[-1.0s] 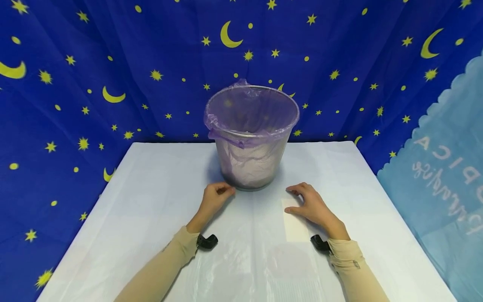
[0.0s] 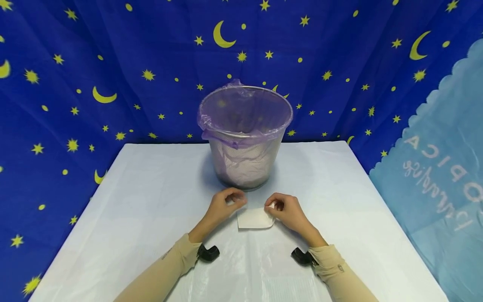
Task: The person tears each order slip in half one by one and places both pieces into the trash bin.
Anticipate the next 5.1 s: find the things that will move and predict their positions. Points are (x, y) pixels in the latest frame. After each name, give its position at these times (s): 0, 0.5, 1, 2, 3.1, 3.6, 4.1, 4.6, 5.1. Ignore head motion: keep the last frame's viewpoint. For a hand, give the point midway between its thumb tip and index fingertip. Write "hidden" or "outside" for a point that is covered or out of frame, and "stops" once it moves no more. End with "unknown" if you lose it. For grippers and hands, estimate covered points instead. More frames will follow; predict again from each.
white paper order slip: (255, 218) (250, 218) (249, 219) (250, 225) (246, 207) (246, 199) (246, 192) (245, 184) (248, 176)
left hand: (243, 200) (246, 206) (245, 207) (248, 210) (244, 194) (245, 187) (244, 179) (244, 170) (246, 162)
right hand: (264, 208) (258, 207) (257, 208) (250, 212) (246, 194) (247, 188) (246, 179) (247, 172) (250, 163)

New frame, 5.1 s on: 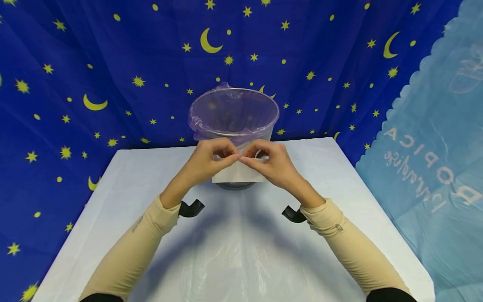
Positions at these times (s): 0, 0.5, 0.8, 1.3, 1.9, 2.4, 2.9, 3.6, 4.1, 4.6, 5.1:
white paper order slip: (239, 172) (238, 164) (239, 158) (238, 148) (239, 134) (237, 124) (237, 114) (237, 107) (236, 108) (234, 106) (255, 100)
left hand: (236, 159) (236, 149) (237, 143) (236, 132) (236, 116) (235, 104) (235, 94) (233, 87) (234, 90) (230, 95) (229, 93)
right hand: (240, 159) (241, 150) (240, 144) (239, 133) (239, 117) (238, 105) (238, 95) (238, 87) (238, 89) (235, 88) (241, 78)

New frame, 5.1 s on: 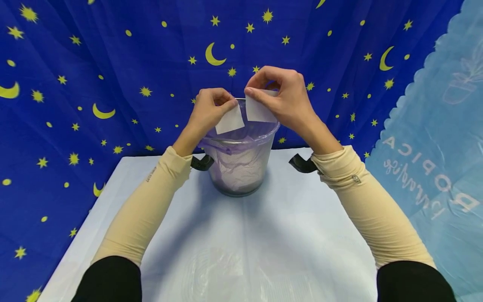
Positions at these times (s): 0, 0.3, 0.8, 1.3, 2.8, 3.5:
left hand: (233, 102) (229, 98) (223, 98) (216, 101) (167, 118) (163, 132)
right hand: (245, 88) (250, 84) (255, 84) (266, 96) (308, 116) (308, 131)

